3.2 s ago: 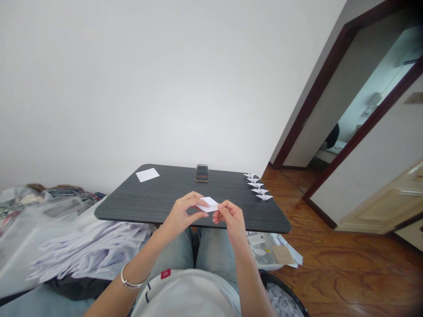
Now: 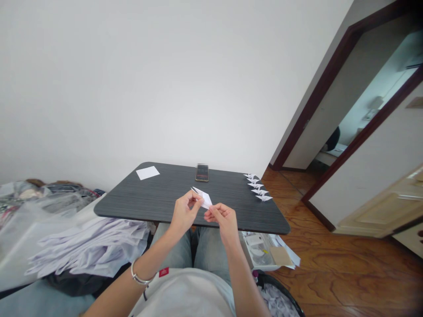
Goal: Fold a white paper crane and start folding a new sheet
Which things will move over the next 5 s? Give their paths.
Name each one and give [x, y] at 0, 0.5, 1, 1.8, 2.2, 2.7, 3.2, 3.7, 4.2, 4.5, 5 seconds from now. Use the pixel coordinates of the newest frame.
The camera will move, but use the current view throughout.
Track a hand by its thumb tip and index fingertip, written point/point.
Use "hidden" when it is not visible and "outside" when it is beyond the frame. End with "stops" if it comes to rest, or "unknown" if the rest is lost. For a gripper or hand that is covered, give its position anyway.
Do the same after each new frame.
right hand: [210, 206]/[208, 212] [210, 207]/[209, 211] [211, 206]/[209, 212] [211, 208]/[207, 208] [209, 206]/[209, 211] [210, 205]/[210, 211] [211, 204]/[211, 211] [211, 204]/[212, 213] [207, 206]/[209, 213] [207, 209]/[206, 213] [208, 216]/[203, 212]

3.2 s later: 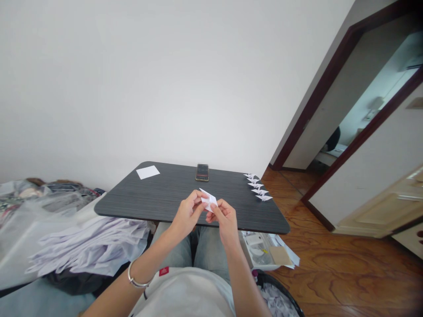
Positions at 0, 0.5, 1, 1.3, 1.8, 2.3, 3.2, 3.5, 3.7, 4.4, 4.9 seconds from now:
partly folded white paper crane: [210, 201] [210, 202] [208, 202] [206, 202] [205, 204] [206, 201] [205, 203] [201, 203] [199, 202] stops
left hand: [207, 204]/[208, 200] [208, 203]/[207, 200] [206, 202]/[207, 200] [203, 200]/[205, 198] [202, 199]/[203, 196] [207, 204]/[204, 197] [201, 198]/[200, 192] [204, 202]/[197, 184] [201, 199]/[194, 183] stops
right hand: [211, 204]/[211, 210] [211, 204]/[212, 212] [207, 206]/[209, 213] [207, 209]/[206, 213] [208, 215]/[203, 211] [208, 208]/[206, 209] [208, 210]/[207, 211] [207, 211]/[205, 212] [212, 208]/[208, 207] stops

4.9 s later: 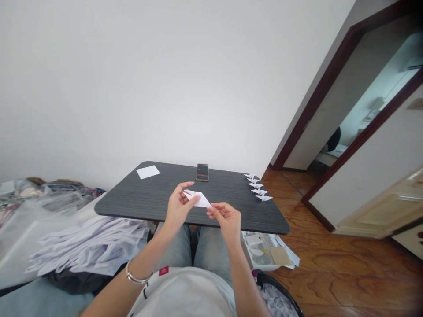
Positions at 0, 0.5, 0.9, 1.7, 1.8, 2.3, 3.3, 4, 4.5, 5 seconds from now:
left hand: [201, 197]/[194, 184] [202, 198]/[197, 190] [204, 203]/[200, 191] [205, 206]/[204, 207] [205, 205]/[205, 207] [204, 202]/[204, 205] [202, 199]/[201, 203] [202, 199]/[200, 202] [203, 200]/[201, 203] [202, 198]/[198, 199]

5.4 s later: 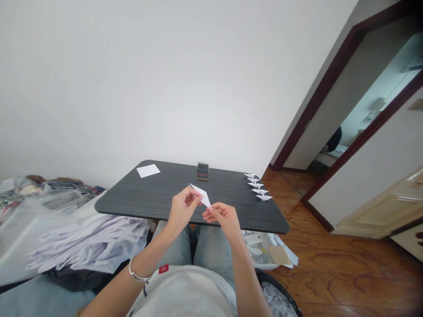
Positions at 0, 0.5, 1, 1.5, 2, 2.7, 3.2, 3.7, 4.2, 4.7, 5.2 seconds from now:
partly folded white paper crane: [202, 196] [202, 198] [204, 198] [204, 199] [206, 199] [208, 201] [209, 201] [209, 201] [209, 203] [206, 206] [205, 204]
left hand: [202, 198]/[199, 198] [204, 200]/[200, 197] [206, 201]/[202, 199] [204, 199]/[203, 198] [202, 198]/[206, 197] [205, 203]/[207, 199] stops
right hand: [209, 207]/[206, 210] [209, 208]/[206, 213] [207, 206]/[205, 211] [205, 207]/[204, 209] [208, 205]/[206, 211] [209, 206]/[207, 212] [211, 204]/[208, 213] [211, 204]/[208, 214] [207, 208]/[205, 213] [210, 216]/[201, 215] [213, 214]/[203, 213]

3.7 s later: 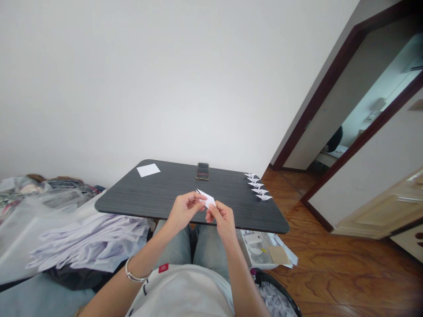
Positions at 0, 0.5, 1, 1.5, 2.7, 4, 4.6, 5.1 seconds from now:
partly folded white paper crane: [208, 201] [208, 203] [205, 205] [205, 204] [199, 207] [204, 209] stops
left hand: [206, 204]/[207, 200] [203, 203]/[207, 201] [202, 203]/[205, 202] [200, 201]/[204, 200] [202, 205]/[202, 196] [203, 208]/[205, 208] [201, 208]/[204, 208] [204, 210]/[206, 211]
right hand: [211, 204]/[208, 214] [206, 208]/[205, 213] [210, 216]/[200, 214] [212, 214]/[202, 212] [208, 211]/[205, 212] [212, 207]/[210, 208] [213, 207]/[214, 209] [209, 209]/[210, 209]

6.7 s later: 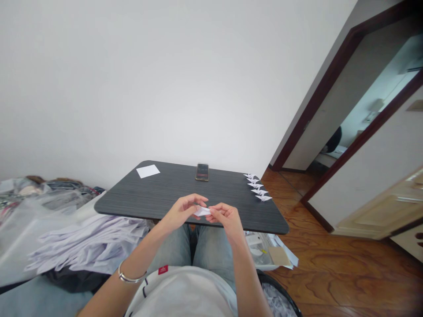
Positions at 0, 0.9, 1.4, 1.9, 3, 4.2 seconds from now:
left hand: [203, 206]/[208, 202] [206, 206]/[205, 210] [207, 207]/[204, 208] [204, 203]/[200, 210] stops

